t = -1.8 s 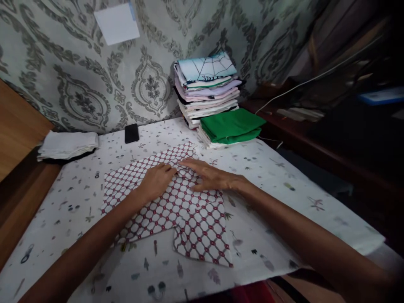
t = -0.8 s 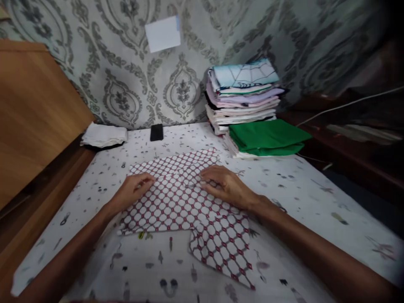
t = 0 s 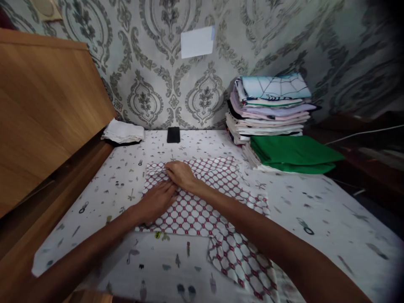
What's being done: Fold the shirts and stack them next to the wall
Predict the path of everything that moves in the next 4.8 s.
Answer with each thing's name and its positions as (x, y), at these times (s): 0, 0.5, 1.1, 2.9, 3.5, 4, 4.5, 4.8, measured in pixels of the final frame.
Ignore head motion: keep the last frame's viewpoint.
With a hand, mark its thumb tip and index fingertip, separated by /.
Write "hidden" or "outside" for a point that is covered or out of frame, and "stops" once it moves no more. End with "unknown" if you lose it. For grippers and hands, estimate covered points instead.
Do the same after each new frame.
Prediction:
white shirt with red lattice pattern: (202, 210) (199, 205) (198, 205) (196, 201) (201, 203) (192, 184) (190, 184) (199, 186)
left hand: (177, 197)/(181, 189) (187, 181)/(182, 182) (153, 178)/(149, 166) outside/(201, 273) (147, 223)/(151, 219) (157, 192)/(152, 191) (154, 188)/(150, 185) (205, 170)/(200, 169)
right hand: (168, 170)/(166, 171) (175, 161)/(175, 158) (221, 165)/(217, 160) (282, 246)/(266, 233) (283, 275)/(270, 278) (238, 171)/(246, 175) (264, 188)/(258, 182) (277, 192)/(266, 186)

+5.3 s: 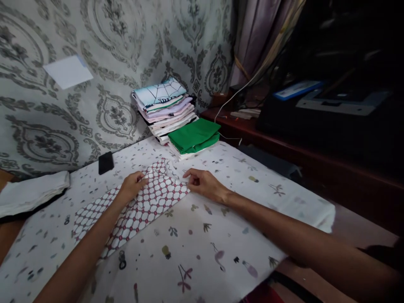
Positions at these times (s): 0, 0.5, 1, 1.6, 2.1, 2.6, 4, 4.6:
white shirt with red lattice pattern: (139, 205) (140, 205) (140, 204) (126, 207) (122, 206) (127, 205) (97, 227) (120, 215)
left hand: (147, 178)/(143, 182) (148, 178)/(145, 181) (148, 177)/(147, 179) (174, 196)/(176, 188) (169, 198)/(165, 177) (168, 185)/(166, 171) outside/(90, 284) (73, 249)/(71, 254)
right hand: (189, 186)/(183, 181) (197, 171)/(191, 171) (192, 187)/(193, 190) (189, 184)/(187, 186) (183, 193)/(186, 200) (192, 168)/(192, 177) (185, 177)/(189, 182) (137, 206)/(134, 198)

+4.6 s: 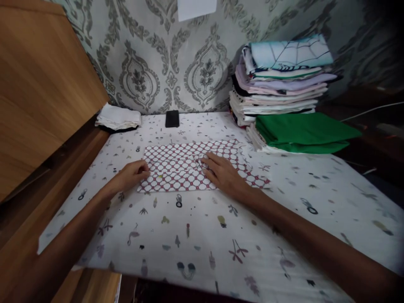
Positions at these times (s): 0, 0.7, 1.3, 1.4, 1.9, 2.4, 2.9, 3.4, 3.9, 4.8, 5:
white shirt with red lattice pattern: (193, 168) (195, 168) (195, 167) (194, 167) (196, 166) (195, 166) (196, 166) (196, 166) (212, 162) stops
left hand: (151, 172)/(146, 175) (149, 173)/(148, 169) (153, 175)/(152, 167) (151, 175)/(151, 168) (145, 174)/(147, 170) (140, 174)/(143, 167) (149, 147)/(147, 147) (148, 148)/(147, 145) (185, 132)/(181, 131) (199, 137)/(194, 142) (199, 137)/(194, 142)
right hand: (205, 169)/(200, 161) (204, 169)/(200, 161) (204, 168)/(200, 160) (204, 169)/(200, 160) (205, 169)/(200, 160) (205, 168)/(201, 160) (147, 194)/(150, 190) (150, 185)/(140, 179) (194, 182)/(190, 163) (209, 178)/(209, 174) (211, 178)/(211, 174)

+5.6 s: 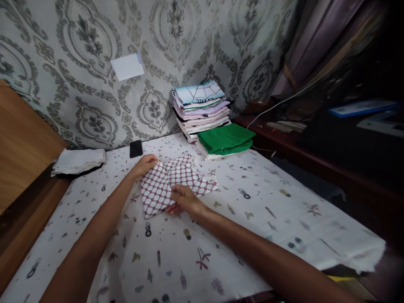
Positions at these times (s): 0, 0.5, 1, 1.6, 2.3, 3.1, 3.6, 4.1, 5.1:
white shirt with red lattice pattern: (172, 182) (173, 182) (172, 183) (170, 185) (170, 184) (172, 185) (172, 185) (171, 183) (192, 180)
left hand: (158, 162)/(157, 164) (159, 165)/(158, 166) (157, 166)/(158, 166) (155, 162)/(155, 162) (152, 166)/(156, 163) (156, 180)/(155, 170) (162, 197)/(155, 180) (142, 183)/(138, 176) (189, 171)/(190, 168)
right hand: (170, 196)/(168, 192) (172, 196)/(169, 192) (175, 186)/(174, 189) (161, 173)/(162, 173) (166, 172)/(166, 168) (160, 183)/(158, 177) (160, 187)/(157, 179) (160, 187)/(157, 179) (189, 161)/(181, 166)

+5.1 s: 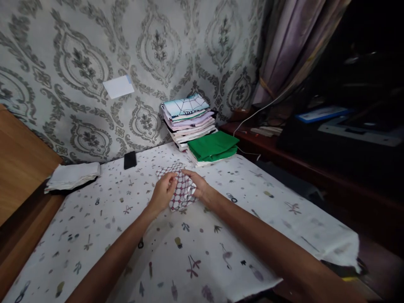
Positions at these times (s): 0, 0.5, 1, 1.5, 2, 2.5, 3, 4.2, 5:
white shirt with red lattice pattern: (180, 188) (183, 185) (183, 184) (182, 182) (182, 182) (182, 182) (181, 186) (209, 148) (210, 141)
left hand: (178, 179)/(179, 176) (185, 187)/(181, 174) (188, 190)/(184, 178) (162, 171)/(162, 172) (174, 169)/(176, 167) (179, 166)/(180, 161) (165, 187)/(161, 184) (194, 145)/(188, 147) (193, 138)/(191, 138)
right hand: (179, 169)/(171, 175) (187, 177)/(184, 163) (188, 175)/(181, 168) (171, 192)/(172, 179) (170, 196)/(172, 180) (171, 196)/(173, 180) (182, 171)/(176, 168) (226, 134)/(226, 133) (228, 132)/(228, 131)

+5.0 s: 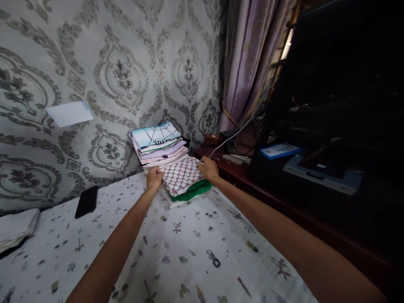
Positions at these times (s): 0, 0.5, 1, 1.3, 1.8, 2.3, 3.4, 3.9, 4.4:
white tank top with black lettering: (17, 227) (17, 227) (17, 227) outside outside outside hidden hidden hidden
left hand: (163, 171)/(162, 171) (138, 210)/(139, 203) (23, 250)/(30, 241) outside/(2, 236) outside outside unknown
right hand: (199, 164)/(199, 162) (170, 182)/(173, 170) (172, 179)/(173, 172) (153, 217)/(150, 212) (138, 266)/(135, 261) (122, 301)/(114, 287) (109, 289)/(129, 269) unknown

